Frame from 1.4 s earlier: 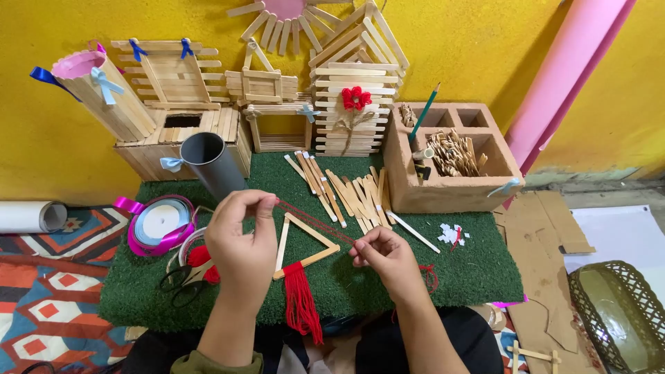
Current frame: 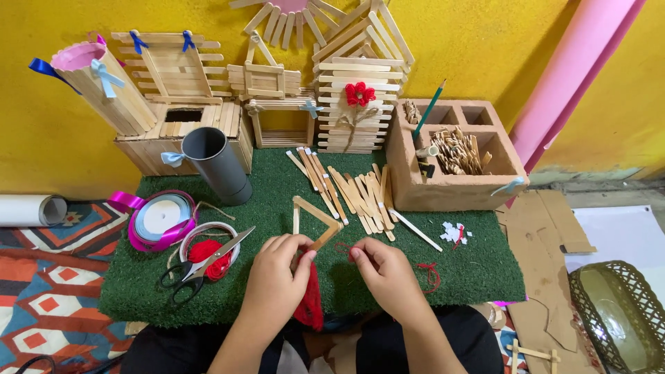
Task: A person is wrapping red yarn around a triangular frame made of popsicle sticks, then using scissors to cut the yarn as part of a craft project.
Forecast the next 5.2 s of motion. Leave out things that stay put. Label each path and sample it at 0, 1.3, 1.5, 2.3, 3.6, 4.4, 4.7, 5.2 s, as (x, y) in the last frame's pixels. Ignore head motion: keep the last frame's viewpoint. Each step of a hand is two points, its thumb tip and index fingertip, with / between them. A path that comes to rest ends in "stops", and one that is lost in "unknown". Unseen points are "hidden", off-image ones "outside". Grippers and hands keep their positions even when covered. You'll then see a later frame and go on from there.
triangular popsicle stick frame with red tassel: (312, 226) (312, 237) (313, 238) (318, 242) (323, 245) stops
folded red yarn strand: (342, 248) (335, 251) (349, 254) (352, 260) (340, 255) stops
left hand: (310, 258)/(311, 248) (318, 258)/(315, 258) (320, 259)/(316, 260) (318, 253)/(319, 242) (329, 263)/(344, 252) (336, 266)/(340, 264) (331, 261)/(335, 258) (334, 259)/(337, 253)
right hand: (355, 254)/(352, 264) (352, 257)/(351, 262) (371, 258)/(373, 258) (375, 269)/(376, 266) (348, 258)/(349, 263) (369, 254)/(356, 237) (347, 264)/(346, 261) (338, 271)/(338, 250)

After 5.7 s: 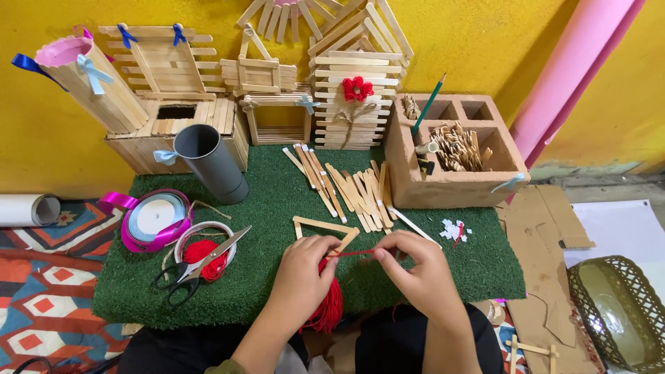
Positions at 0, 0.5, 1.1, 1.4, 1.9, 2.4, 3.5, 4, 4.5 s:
triangular popsicle stick frame with red tassel: (322, 239) (308, 218) (302, 213) (300, 213) (301, 213) (312, 216) (333, 225) (340, 232) (339, 232)
folded red yarn strand: (355, 252) (351, 244) (352, 236) (354, 236) (342, 239) (324, 251) (343, 261) (345, 259) (348, 257)
left hand: (334, 261)/(338, 247) (316, 241)/(318, 224) (313, 242)/(314, 224) (312, 240)/(312, 226) (298, 234)/(296, 220) (314, 246)/(313, 233) (341, 264)/(342, 249) (353, 273)/(350, 263) (323, 255)/(337, 254)
right hand: (379, 256)/(377, 258) (391, 261)/(385, 265) (395, 240)/(388, 239) (399, 242)/(394, 244) (394, 259)/(392, 259) (389, 242)/(381, 209) (358, 268)/(349, 248) (357, 262)/(351, 252) (356, 261)/(348, 260)

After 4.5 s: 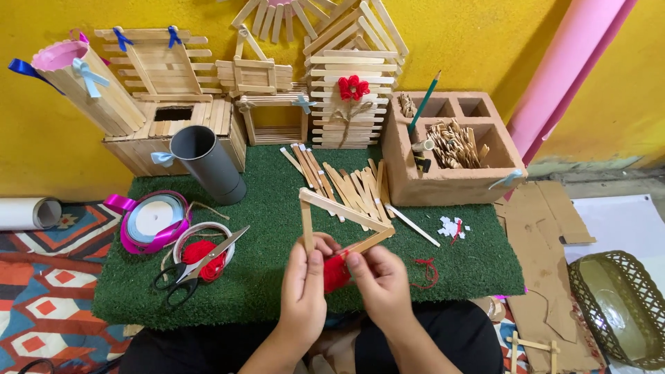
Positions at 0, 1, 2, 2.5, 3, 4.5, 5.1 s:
triangular popsicle stick frame with red tassel: (335, 231) (323, 227) (348, 237) (348, 237) (356, 238) (345, 233) (345, 237)
folded red yarn strand: (344, 256) (331, 265) (352, 274) (354, 280) (358, 280) (346, 293) (348, 294)
left hand: (318, 254)/(333, 253) (314, 242)/(318, 236) (350, 269)/(319, 227) (349, 275)/(340, 268) (349, 274)/(345, 270) (344, 261)/(343, 251) (341, 260)/(340, 252)
right hand: (352, 259)/(344, 258) (342, 283)/(348, 298) (390, 246)/(386, 239) (382, 253)/(378, 236) (388, 243)/(376, 246) (371, 242)/(363, 248) (369, 247)/(362, 254)

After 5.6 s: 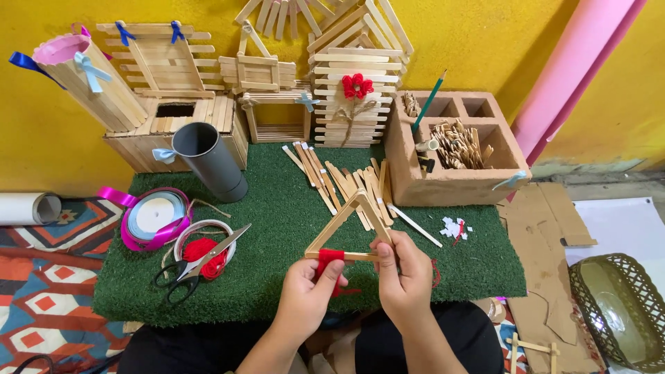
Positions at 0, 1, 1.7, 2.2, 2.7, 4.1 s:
triangular popsicle stick frame with red tassel: (352, 235) (371, 225) (350, 237) (313, 239) stops
left hand: (339, 264)/(345, 268) (336, 282)/(325, 238) (341, 279)/(351, 283) outside/(314, 371) (301, 278)/(308, 261) (321, 265)/(316, 229)
right hand: (380, 246)/(371, 247) (402, 235)/(387, 233) (382, 240)/(371, 244) (335, 242)/(341, 240) (353, 235)/(364, 222) (348, 247)/(345, 240)

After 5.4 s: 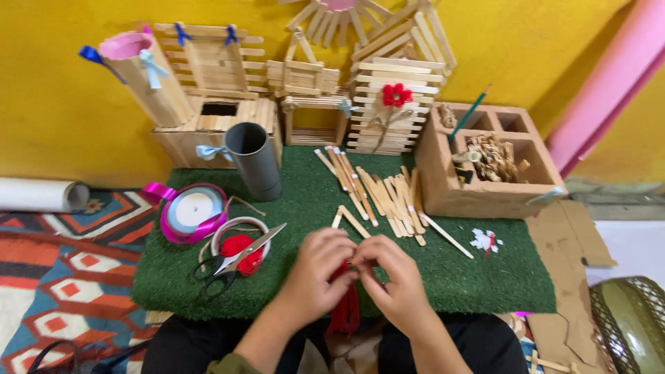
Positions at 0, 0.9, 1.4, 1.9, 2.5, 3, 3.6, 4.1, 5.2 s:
black-handled scissors: (233, 264) (233, 264) (228, 262) (284, 240) (283, 232) stops
red yarn ball: (241, 253) (241, 253) (241, 253) (241, 253) (234, 248) (328, 280) (340, 284) (345, 320) (82, 322)
small tangled clump of red yarn: hidden hidden hidden hidden hidden hidden hidden (384, 271) (436, 230)
left hand: (360, 276)/(359, 254) (343, 289)/(345, 283) (225, 295)/(214, 246) (294, 252)/(275, 228) (232, 254)/(224, 241) (321, 289)/(313, 278) (334, 292)/(325, 290) (339, 319)/(346, 312) (63, 308)/(63, 303)
right hand: (360, 272)/(357, 266) (354, 290)/(342, 277) (390, 258)/(384, 253) (388, 260)/(383, 255) (389, 258)/(379, 248) (353, 287)/(355, 283) (364, 284)/(361, 282) (406, 255)/(399, 254) (460, 228)/(453, 227)

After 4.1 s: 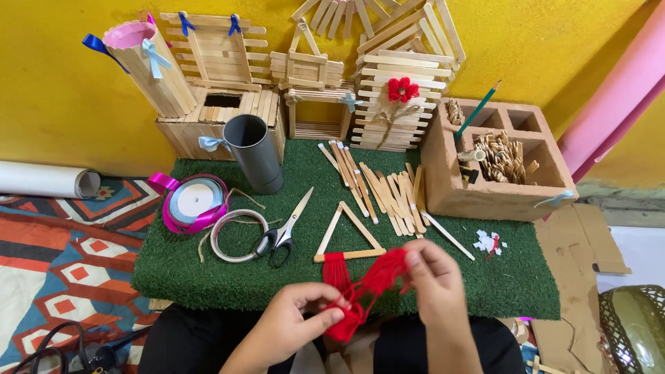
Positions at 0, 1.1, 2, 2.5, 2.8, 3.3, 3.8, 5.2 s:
red yarn ball: (344, 319) (81, 311) (8, 332) (171, 262) (165, 267) (115, 264) (132, 267) outside
small tangled clump of red yarn: (386, 271) (441, 232) (256, 205) (249, 212) stops
left hand: (338, 318)/(345, 311) (66, 296)/(66, 291) outside/(19, 300) (168, 244)/(186, 241) (171, 244)/(183, 241) (114, 238)/(131, 233) (139, 238)/(155, 233) outside
right hand: (409, 256)/(402, 254) (467, 230)/(460, 229) (268, 206)/(270, 194) (252, 273)/(254, 263) (258, 267)/(254, 263) (273, 253)/(275, 254) (246, 237)/(242, 243) (293, 189)/(294, 195)

